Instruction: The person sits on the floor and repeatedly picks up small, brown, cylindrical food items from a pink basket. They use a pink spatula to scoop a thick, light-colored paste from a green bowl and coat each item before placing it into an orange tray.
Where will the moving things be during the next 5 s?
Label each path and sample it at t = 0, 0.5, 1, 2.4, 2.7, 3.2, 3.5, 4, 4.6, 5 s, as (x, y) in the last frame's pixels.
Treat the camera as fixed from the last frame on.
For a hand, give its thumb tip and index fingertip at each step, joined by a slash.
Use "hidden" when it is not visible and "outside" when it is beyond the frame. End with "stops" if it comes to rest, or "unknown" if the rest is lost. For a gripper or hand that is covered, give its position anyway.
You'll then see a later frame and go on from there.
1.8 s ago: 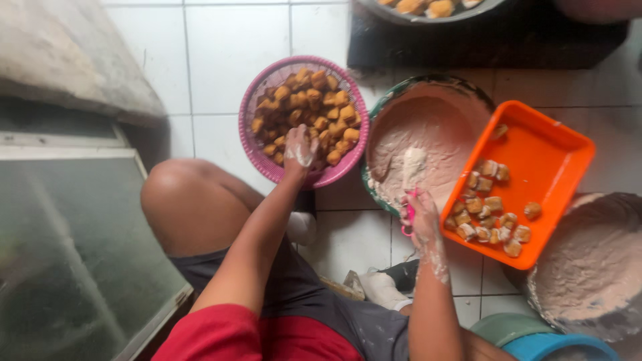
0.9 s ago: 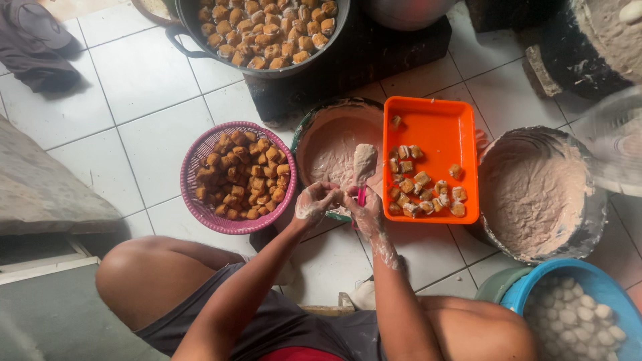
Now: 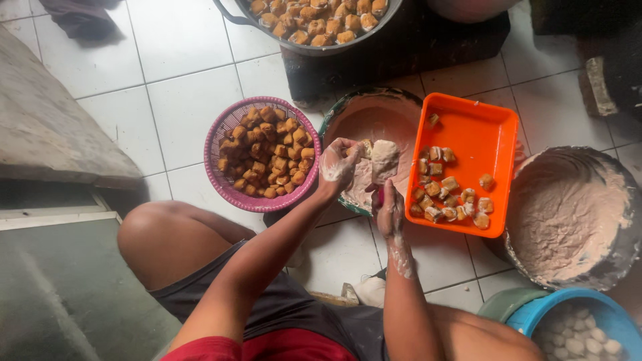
pink spatula: (381, 175) (387, 172) (393, 169) (377, 178) (385, 170) (499, 205) (470, 193) (373, 204) (378, 192) (389, 189)
brown fried tofu piece: (364, 149) (373, 161) (373, 151) (387, 134) (370, 132) (417, 153) (425, 153) stops
left hand: (360, 145)/(356, 148) (370, 172)/(367, 135) (377, 160)/(373, 142) (385, 147)/(383, 131) (365, 149)/(365, 135) (413, 159)/(411, 150) (411, 161)/(412, 142) (252, 149)/(246, 142) (292, 184)/(283, 186) (276, 173)/(268, 170)
right hand: (392, 182)/(371, 188) (392, 180)/(383, 183) (390, 181)/(390, 178) (382, 184)/(365, 192) (390, 184)/(374, 194) (500, 214)/(477, 208) (467, 202)/(447, 198) (379, 202)/(382, 204) (381, 206)/(379, 203) (377, 197)/(380, 203)

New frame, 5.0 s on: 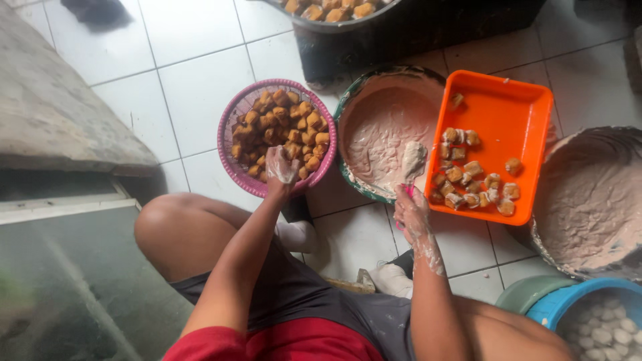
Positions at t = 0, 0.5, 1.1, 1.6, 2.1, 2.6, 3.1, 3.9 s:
pink spatula: (410, 178) (433, 173) (431, 170) (411, 168) (418, 168) (428, 168) (420, 167) (460, 172)
brown fried tofu piece: hidden (404, 184) (398, 170) (402, 151) (394, 154) (374, 126) (391, 146) (399, 155)
left hand: (294, 161)/(286, 158) (395, 190)/(391, 184) (393, 167)/(391, 170) (396, 157)/(393, 151) (399, 169)/(390, 138) (379, 126)/(378, 113) (389, 150)/(396, 137) (394, 161)/(393, 150)
right hand: (398, 185)/(401, 192) (407, 187)/(412, 182) (410, 183)/(407, 187) (414, 184)/(399, 188) (415, 184)/(421, 184) (431, 184)/(432, 185) (432, 184)/(418, 186) (463, 187)/(443, 187)

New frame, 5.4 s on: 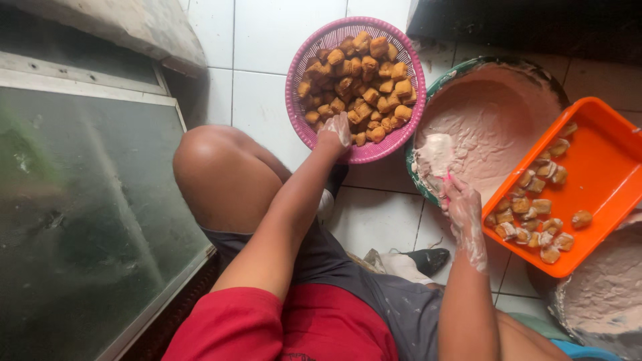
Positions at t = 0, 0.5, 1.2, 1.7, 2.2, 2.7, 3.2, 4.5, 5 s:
pink spatula: (441, 170) (474, 182) (500, 198) (493, 201) (498, 195) (506, 198) (513, 208) (581, 286) (506, 213)
brown fried tofu piece: hidden hidden (451, 201) (464, 162) (495, 183) (506, 167) (502, 176) (525, 205) (534, 216)
left hand: (351, 130)/(344, 113) (364, 112)/(357, 97) (452, 196)/(446, 183) (477, 160)/(462, 160) (489, 206)/(512, 162) (509, 188)/(521, 159) (506, 170)/(531, 165) (515, 214)/(526, 201) (462, 134)/(473, 113)
right hand: (448, 180)/(441, 180) (467, 196)/(465, 195) (471, 203)/(466, 201) (500, 215)/(461, 207) (500, 214)/(477, 205) (506, 217)/(500, 216) (518, 230)/(519, 227) (576, 295)/(551, 274) (499, 226)/(479, 222)

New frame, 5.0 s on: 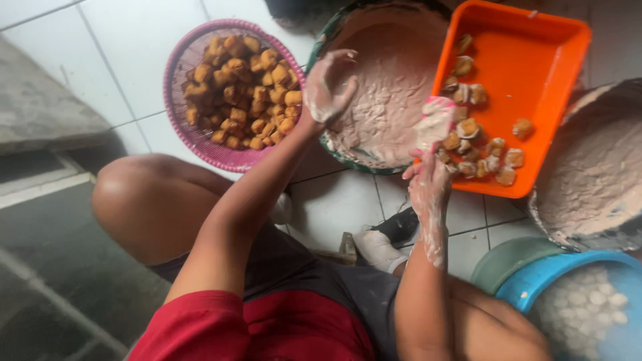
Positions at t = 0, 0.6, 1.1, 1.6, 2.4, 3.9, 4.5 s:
pink spatula: (432, 135) (364, 139) (400, 138) (422, 143) (429, 135) (417, 132) (480, 123)
brown fried tofu piece: hidden hidden hidden (405, 155) (403, 160) (382, 96) (385, 105)
left hand: (350, 80)/(348, 56) (265, 129)/(261, 113) (261, 104)/(260, 94) (398, 160)/(393, 135) (382, 152)/(382, 152) (388, 107)/(381, 63) (390, 115)/(382, 96)
right hand: (429, 151)/(415, 155) (378, 146)/(376, 143) (395, 150)/(391, 150) (394, 158)/(397, 152) (402, 154)/(403, 153) (423, 147)/(432, 141) (482, 135)/(456, 135)

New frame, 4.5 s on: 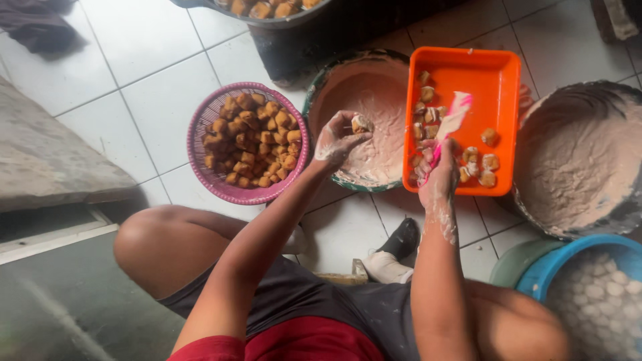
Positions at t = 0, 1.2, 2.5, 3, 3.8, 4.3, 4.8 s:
pink spatula: (446, 132) (350, 163) (386, 137) (392, 138) (372, 141) (382, 138) (380, 142)
brown fried tofu piece: (360, 124) (461, 131) stops
brown fried tofu piece: hidden hidden (360, 157) (359, 156) (359, 127) (364, 141) (352, 127)
left hand: (370, 136)/(361, 122) (267, 153)/(263, 149) (362, 168)/(350, 151) (355, 162)/(353, 157) (356, 134)/(344, 121) (363, 158)/(357, 114) (364, 135)/(353, 116)
right hand: (450, 142)/(429, 146) (356, 164)/(359, 163) (365, 160)/(368, 151) (368, 157)/(368, 156) (380, 153)/(358, 161) (388, 154)/(380, 156) (383, 157)/(386, 157)

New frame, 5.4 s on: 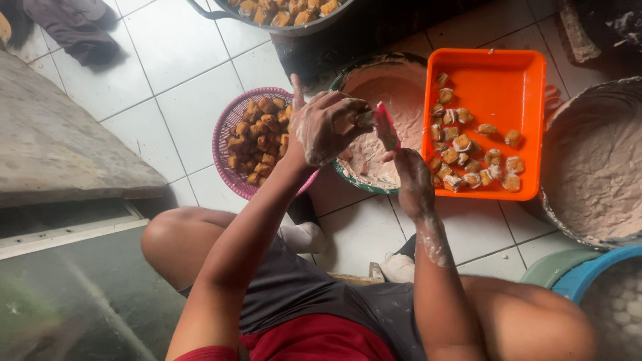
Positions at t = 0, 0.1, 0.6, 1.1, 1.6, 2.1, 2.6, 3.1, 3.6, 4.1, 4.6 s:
pink spatula: (388, 135) (391, 137) (380, 159) (390, 145) (403, 144) (375, 159) (537, 189) (387, 177) (372, 182) (396, 171) (397, 171)
brown fried tofu piece: (365, 118) (376, 121) (375, 113) (369, 109) (366, 130) (384, 107) (455, 140) (474, 140) stops
left hand: (368, 130)/(363, 108) (377, 131)/(374, 106) (387, 128)/(379, 106) (374, 120)/(370, 100) (366, 137)/(363, 114) (389, 125)/(381, 102) (456, 151)/(457, 124) (272, 141)/(266, 129) (311, 181)/(303, 174) (305, 170)/(293, 169) (296, 152)/(287, 151)
right hand: (399, 152)/(386, 163) (401, 153)/(381, 167) (394, 166)/(374, 179) (400, 164)/(382, 174) (408, 161)/(414, 162) (390, 168)/(374, 181) (540, 200)/(510, 189) (394, 182)/(398, 179) (380, 187)/(381, 181) (398, 187)/(397, 183) (385, 184)/(388, 185)

